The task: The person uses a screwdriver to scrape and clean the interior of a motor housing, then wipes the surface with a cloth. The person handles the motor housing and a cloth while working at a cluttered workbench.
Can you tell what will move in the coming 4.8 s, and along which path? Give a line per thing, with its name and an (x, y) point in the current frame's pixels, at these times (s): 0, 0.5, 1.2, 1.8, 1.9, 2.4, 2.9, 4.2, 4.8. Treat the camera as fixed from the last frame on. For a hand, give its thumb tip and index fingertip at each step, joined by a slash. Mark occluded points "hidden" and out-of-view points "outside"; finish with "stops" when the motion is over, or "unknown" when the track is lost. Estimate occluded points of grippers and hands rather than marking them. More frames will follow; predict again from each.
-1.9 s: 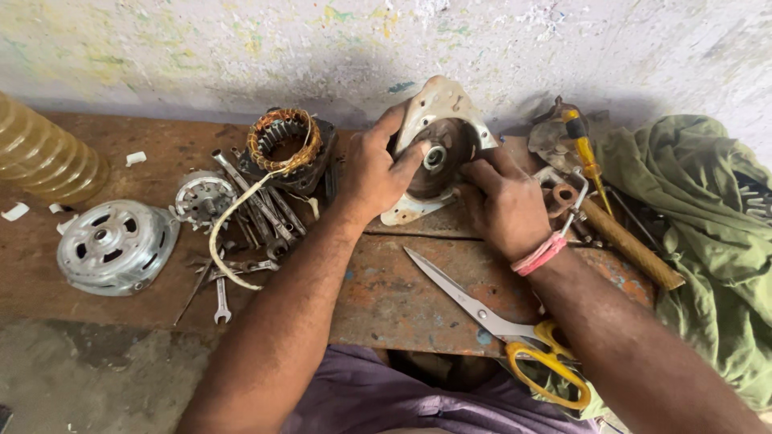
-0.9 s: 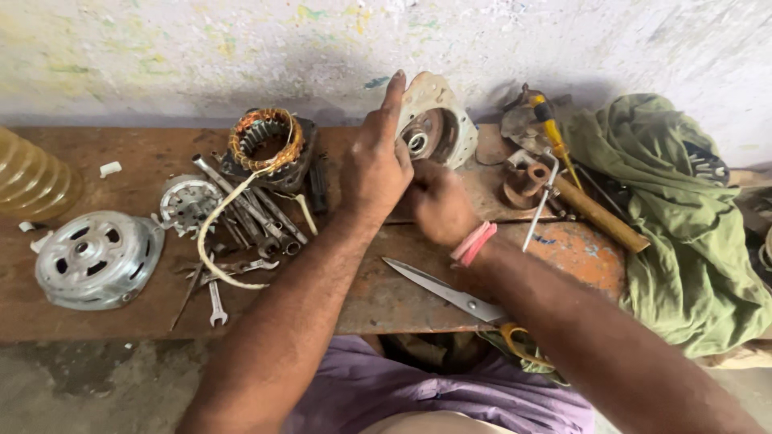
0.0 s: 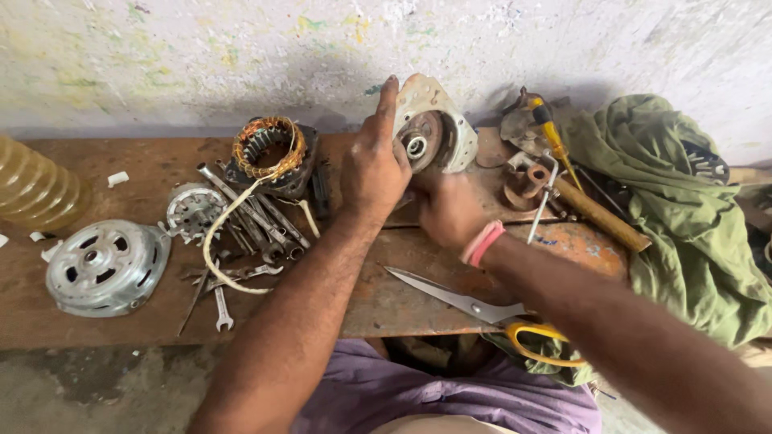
metal motor housing with flanges: (425, 140) (424, 140) (422, 142) (421, 142) (424, 141) (425, 141) (411, 164) (412, 166) (398, 164)
green cloth: (673, 217) (673, 217) (673, 217) (673, 217) (673, 217) (673, 217) (673, 217) hidden (526, 220)
small brown sandpaper strip: hidden hidden hidden hidden hidden hidden (493, 181) (493, 226) hidden
left hand: (391, 137)/(384, 80) (391, 137)/(384, 82) (389, 137)/(384, 85) (392, 141)/(385, 87) (391, 140)/(386, 86) (393, 137)/(385, 82) (383, 147)/(356, 101) (384, 141)/(373, 123) (393, 130)/(383, 135)
right hand: (419, 189)/(404, 181) (418, 191)/(406, 182) (455, 190)/(427, 174) (448, 191)/(435, 171) (430, 192)/(419, 181) (428, 192)/(416, 185) (509, 191)/(490, 176) unknown

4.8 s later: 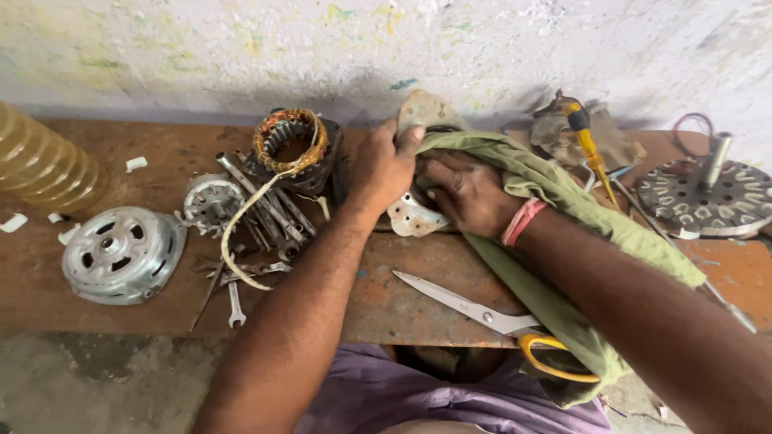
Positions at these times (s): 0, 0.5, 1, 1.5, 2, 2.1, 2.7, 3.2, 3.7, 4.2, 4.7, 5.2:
metal motor housing with flanges: (422, 163) (426, 165) (426, 168) (446, 168) (433, 168) (434, 165) (437, 165) (435, 168) (441, 170) stops
green cloth: (555, 229) (572, 218) (568, 217) (568, 242) (571, 219) (567, 213) (567, 242) (573, 225) (559, 263) (553, 249) (575, 254) (573, 244)
left hand: (420, 128)/(409, 133) (418, 134)/(392, 98) (420, 132)/(399, 104) (421, 133)/(403, 102) (424, 129)/(406, 98) (426, 128)/(411, 96) (419, 131)/(404, 103) stops
right hand: (435, 195)/(417, 174) (432, 187)/(446, 147) (436, 199)/(418, 156) (461, 181)/(465, 165) (445, 181)/(437, 153) (437, 188)/(428, 160) (467, 195)/(451, 177) (436, 208)/(423, 184) (492, 182)/(470, 170) (454, 165)/(445, 155) (492, 137)/(500, 138) (461, 198)/(449, 175)

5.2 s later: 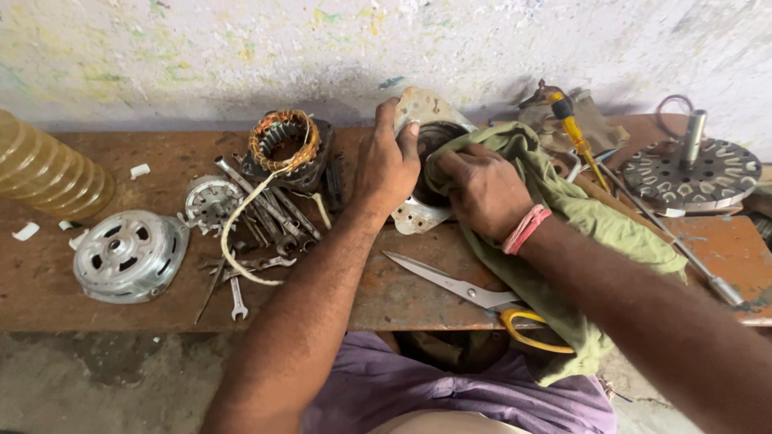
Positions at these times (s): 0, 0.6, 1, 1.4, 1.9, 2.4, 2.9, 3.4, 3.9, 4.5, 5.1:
metal motor housing with flanges: (428, 157) (428, 161) (427, 155) (430, 157) (426, 161) (426, 161) (428, 162) (428, 162) (428, 162) (423, 155) (443, 143)
green cloth: (561, 229) (556, 238) (564, 221) (572, 224) (577, 224) (541, 257) (543, 232) (529, 235) (598, 206) (518, 246) (551, 246)
left hand: (413, 125)/(395, 97) (410, 126)/(394, 99) (414, 128)/(397, 101) (414, 129)/(397, 101) (413, 127)/(398, 103) (403, 127)/(386, 110) (457, 150)/(440, 91) (444, 151)/(445, 144) (430, 126)/(416, 109) (424, 124)/(415, 113) (433, 119)/(423, 109)
right hand: (453, 190)/(439, 168) (466, 160)/(459, 137) (428, 173)/(424, 153) (439, 162)/(449, 158) (440, 166)/(424, 141) (480, 161)/(465, 151) (559, 140)/(535, 137) (507, 233)/(528, 225) (635, 170)/(639, 162) (450, 155)/(437, 144) (458, 197)/(457, 197)

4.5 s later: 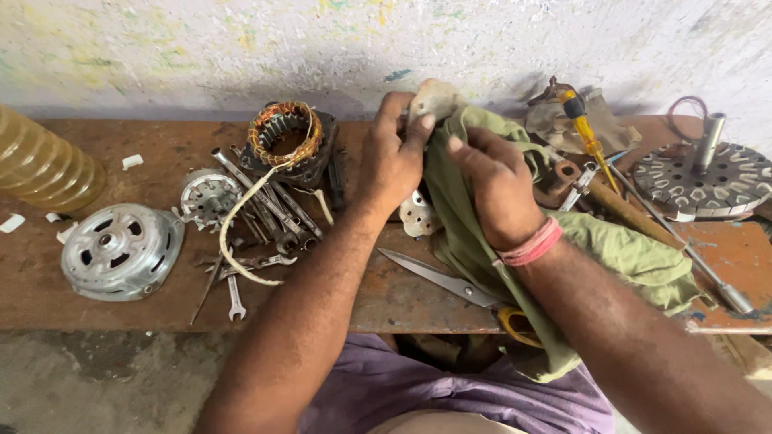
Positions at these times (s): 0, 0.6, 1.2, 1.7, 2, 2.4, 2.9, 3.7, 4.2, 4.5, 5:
metal motor housing with flanges: (429, 152) (453, 141) (452, 140) (456, 132) (448, 142) (462, 141) (450, 149) (434, 142) (439, 144) (451, 142) (448, 139)
green cloth: (525, 247) (557, 247) (550, 249) (553, 228) (547, 249) (557, 241) (530, 244) (553, 236) (554, 232) (550, 238) (562, 241)
right hand: (456, 151)/(442, 139) (462, 194)/(461, 194) (459, 197)/(451, 175) (433, 176)/(416, 170) (457, 203)/(440, 182) (440, 205)/(439, 188) (504, 155)/(494, 138) (432, 191)/(433, 125) (441, 198)/(436, 157) (498, 166)/(485, 142) (446, 171)/(447, 126)

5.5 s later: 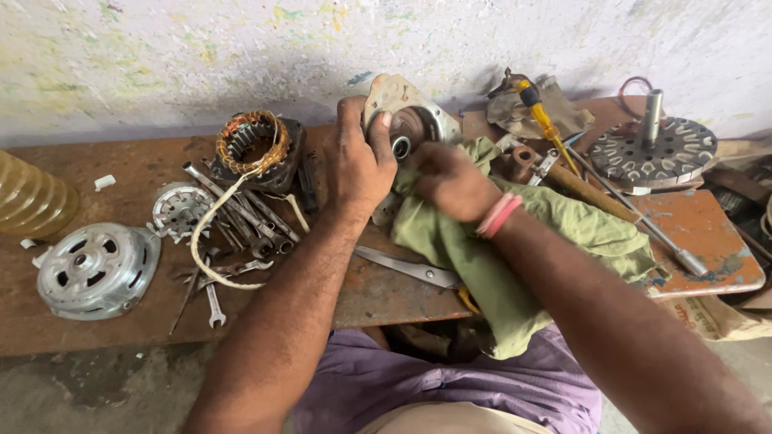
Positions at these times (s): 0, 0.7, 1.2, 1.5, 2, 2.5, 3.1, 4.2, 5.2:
metal motor housing with flanges: (408, 142) (399, 130) (403, 147) (395, 120) (402, 136) (395, 122) (394, 148) (399, 140) (404, 144)
green cloth: (513, 247) (524, 224) (523, 235) (516, 224) (518, 239) (519, 220) (504, 241) (492, 236) (496, 242)
right hand: (427, 176)/(421, 164) (408, 174)/(390, 138) (459, 150)/(454, 145) (420, 135)/(424, 112) (435, 173)/(420, 158) (407, 142)/(404, 118) (432, 161)/(426, 133) (449, 137)/(443, 132) (456, 151)/(440, 135)

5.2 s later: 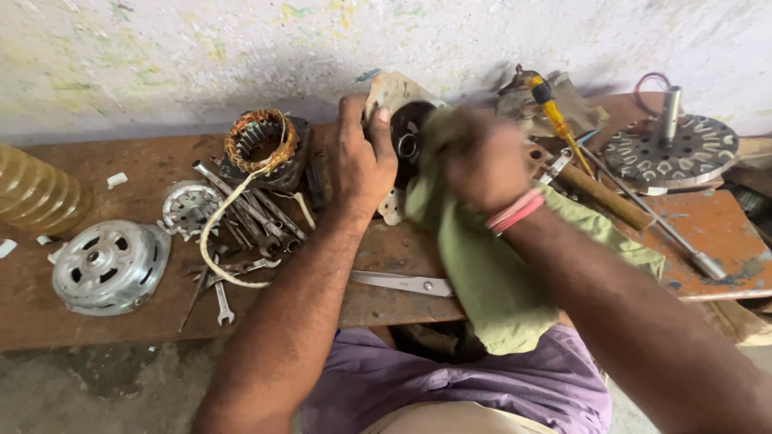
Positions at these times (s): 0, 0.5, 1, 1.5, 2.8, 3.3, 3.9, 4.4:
metal motor housing with flanges: (407, 142) (400, 141) (404, 137) (400, 140) (396, 136) (398, 132) (397, 127) (395, 134)
right hand: (459, 149)/(444, 133) (410, 182)/(394, 163) (408, 137)/(417, 126) (407, 155)/(398, 134) (403, 160)/(395, 133) (399, 152)/(397, 132) (403, 139)/(403, 126) (410, 133)/(413, 131)

